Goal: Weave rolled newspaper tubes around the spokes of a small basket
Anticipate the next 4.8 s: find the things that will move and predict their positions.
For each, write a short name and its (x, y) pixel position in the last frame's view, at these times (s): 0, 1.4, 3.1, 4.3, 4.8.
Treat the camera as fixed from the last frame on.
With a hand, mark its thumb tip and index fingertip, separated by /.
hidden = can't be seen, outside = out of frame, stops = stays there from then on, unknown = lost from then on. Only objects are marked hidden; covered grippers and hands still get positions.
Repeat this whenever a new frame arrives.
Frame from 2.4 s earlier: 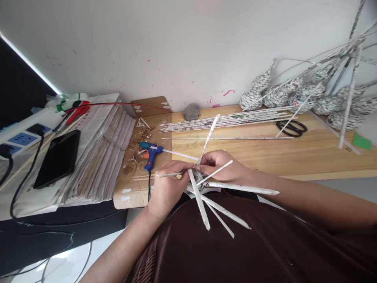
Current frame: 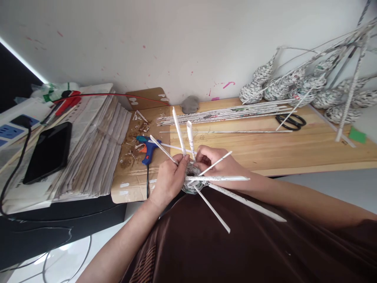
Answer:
small woven newspaper basket with spokes: (192, 178) (194, 174) (191, 165) (193, 170) (196, 170)
left hand: (188, 156)/(188, 169) (193, 159)/(193, 159) (188, 153)/(184, 150) (191, 155)/(191, 156) (192, 157)/(191, 153)
right hand: (197, 166)/(200, 164) (189, 154)/(191, 156) unknown

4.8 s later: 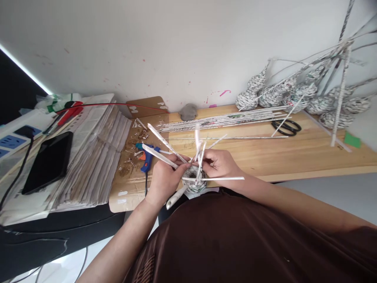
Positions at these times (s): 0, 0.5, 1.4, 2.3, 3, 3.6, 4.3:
left hand: (190, 164)/(189, 161) (185, 161)/(186, 155) (189, 162)/(188, 161) (193, 167)/(198, 167) (196, 165)/(198, 165) (197, 165)/(197, 163) (193, 162)/(195, 162)
right hand: (200, 164)/(194, 165) (192, 160)/(190, 161) (194, 159)/(196, 156) (198, 167)/(201, 164) (204, 164)/(201, 163) (201, 171)/(198, 161) (199, 159)/(192, 160)

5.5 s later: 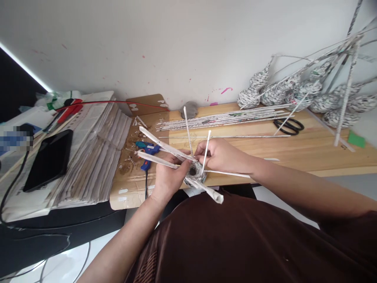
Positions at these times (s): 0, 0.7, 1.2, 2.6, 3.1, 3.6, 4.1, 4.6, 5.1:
small woven newspaper basket with spokes: (194, 173) (191, 172) (191, 172) (191, 175) (191, 175) (193, 176) (196, 176) (196, 179) (197, 180)
left hand: (193, 160)/(190, 153) (195, 163)/(194, 155) (190, 154)/(187, 158) (193, 161)/(190, 152) (192, 160)/(190, 157) (192, 162)/(194, 160) (195, 165)/(196, 165) (200, 166)/(194, 161) (200, 165)/(194, 165)
right hand: (199, 160)/(197, 161) (196, 160)/(192, 162) (200, 158)/(197, 160) (198, 157)/(199, 153) (198, 156)/(201, 152) (193, 151)/(197, 151) (190, 150)/(196, 152) (190, 151)/(195, 156) (205, 165)/(211, 166)

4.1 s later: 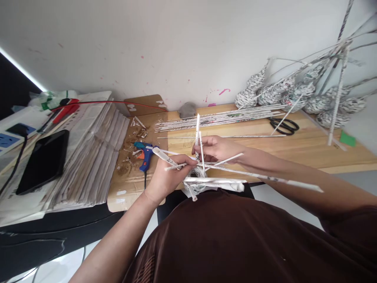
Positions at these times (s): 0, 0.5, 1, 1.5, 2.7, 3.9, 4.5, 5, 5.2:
small woven newspaper basket with spokes: (196, 176) (196, 179) (197, 180) (197, 177) (191, 169) (185, 167) (186, 169) stops
left hand: (195, 165)/(196, 165) (199, 166)/(194, 161) (200, 165)/(194, 165) (198, 161)/(189, 161) (189, 154)/(186, 156) (180, 159)/(180, 157) (182, 158)/(179, 157) stops
right hand: (190, 150)/(196, 153) (190, 151)/(195, 156) (205, 164)/(211, 166) (198, 162)/(200, 160) (194, 162)/(189, 163) (186, 155)/(184, 157) (185, 159)/(183, 156) (188, 156)/(192, 161) (187, 154)/(189, 158)

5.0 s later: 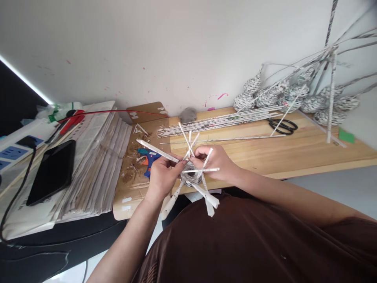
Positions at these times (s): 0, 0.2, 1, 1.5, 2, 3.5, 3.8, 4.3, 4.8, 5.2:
small woven newspaper basket with spokes: (192, 172) (192, 173) (193, 176) (194, 177) (195, 179) (197, 180) (197, 179) (197, 179) (200, 180) (201, 179)
left hand: (189, 162)/(183, 162) (187, 163)/(184, 164) (192, 166)/(191, 160) (195, 164)/(190, 160) (195, 165)/(190, 163) (199, 167)/(195, 164) (198, 168)/(194, 165) (195, 168)/(193, 156) (198, 168)/(196, 156) (203, 166)/(198, 162)
right hand: (192, 160)/(196, 165) (190, 158)/(193, 162) (194, 162)/(197, 164) (197, 165)/(201, 165) (212, 165)/(196, 149) (206, 168)/(199, 169) (207, 168)/(198, 168) (199, 162)/(194, 165) (195, 165)/(189, 169) (207, 164)/(205, 167)

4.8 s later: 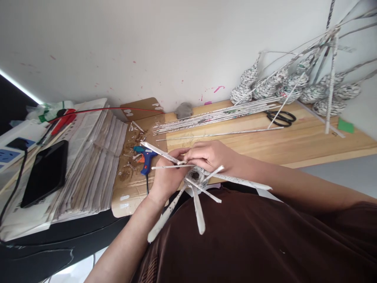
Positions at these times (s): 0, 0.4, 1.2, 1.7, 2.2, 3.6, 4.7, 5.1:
small woven newspaper basket with spokes: (196, 176) (197, 175) (195, 172) (193, 171) (192, 178) (190, 152) (191, 138) (192, 142)
left hand: (194, 164)/(192, 152) (198, 162)/(194, 158) (184, 159)/(187, 160) (182, 159)/(182, 155) (183, 163)/(188, 162) (184, 140)/(184, 138) (192, 124)/(191, 124) (191, 126)/(189, 127)
right hand: (190, 161)/(184, 165) (203, 160)/(201, 163) (201, 150)/(202, 153) (197, 171)/(193, 169) (192, 172)/(199, 180) (185, 154)/(186, 150) (189, 137)/(196, 139) (189, 139)/(194, 140)

